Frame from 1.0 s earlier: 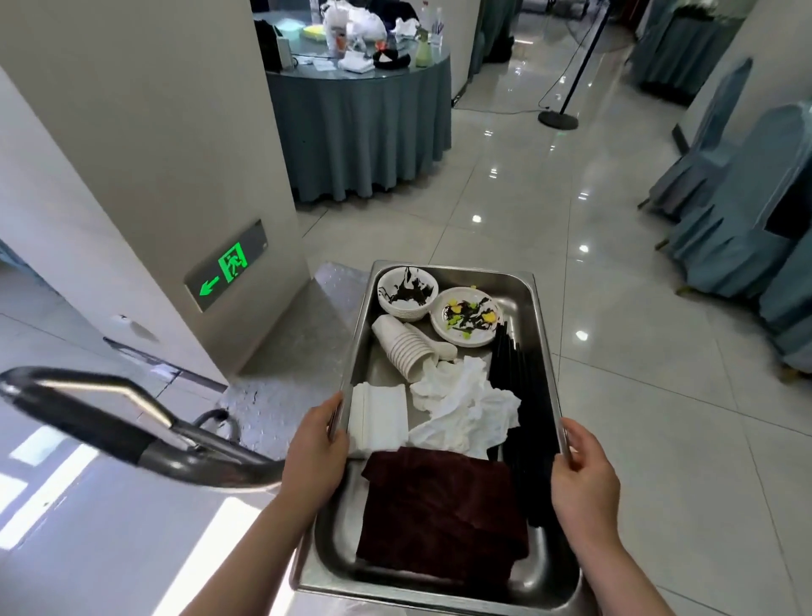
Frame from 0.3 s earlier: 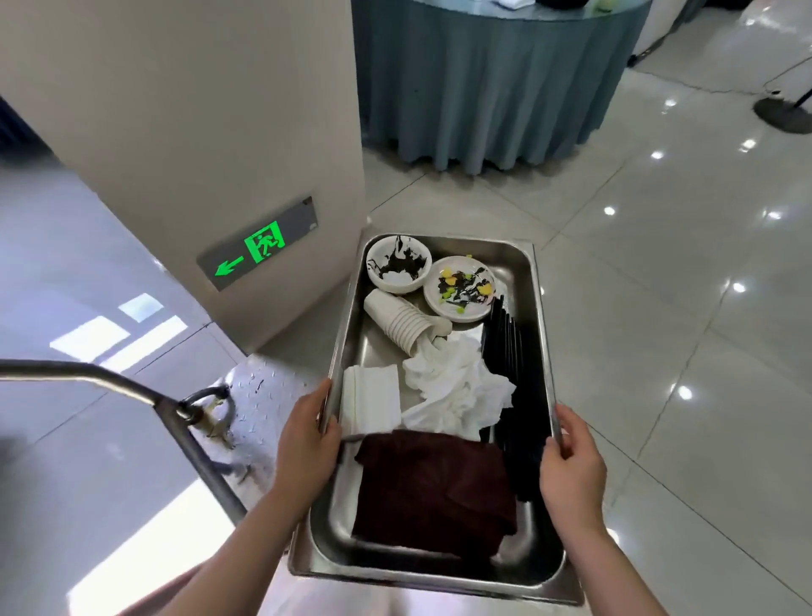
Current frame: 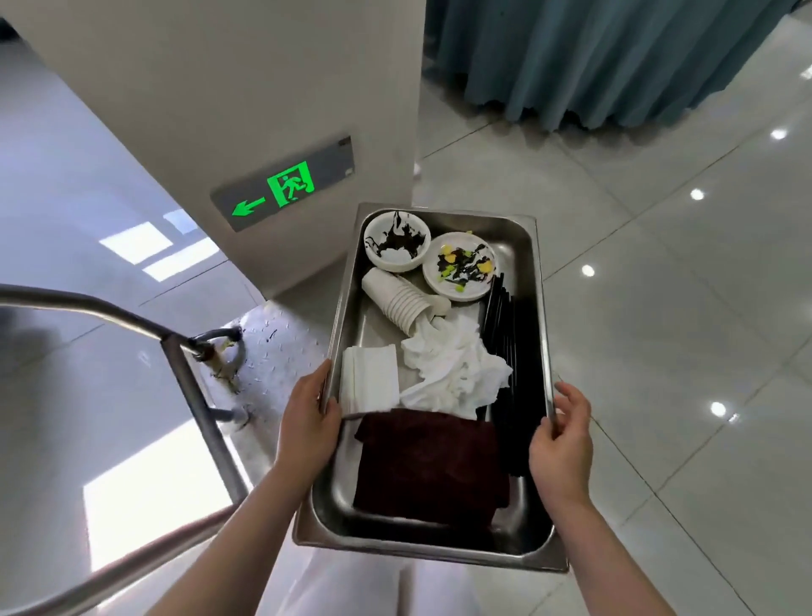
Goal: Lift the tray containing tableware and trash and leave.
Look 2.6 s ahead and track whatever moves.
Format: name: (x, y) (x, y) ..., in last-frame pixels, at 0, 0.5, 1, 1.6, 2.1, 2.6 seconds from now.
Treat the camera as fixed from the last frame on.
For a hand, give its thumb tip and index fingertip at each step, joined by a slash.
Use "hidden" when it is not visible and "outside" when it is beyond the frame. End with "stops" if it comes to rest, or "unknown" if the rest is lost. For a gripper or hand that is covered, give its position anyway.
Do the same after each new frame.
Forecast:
steel tray of tableware and trash: (439, 372) (411, 339) (404, 342) (387, 325) (377, 322) (359, 297)
left hand: (329, 399)/(328, 358) (343, 360)/(341, 335) (346, 358)/(347, 339) (333, 330)/(334, 308) (390, 398)/(390, 385) (336, 364)/(341, 351)
right hand: (548, 419)/(552, 386) (472, 365)/(473, 343) (452, 364)/(447, 347) (412, 372)/(420, 360) (417, 354)/(413, 350) (399, 336)/(379, 328)

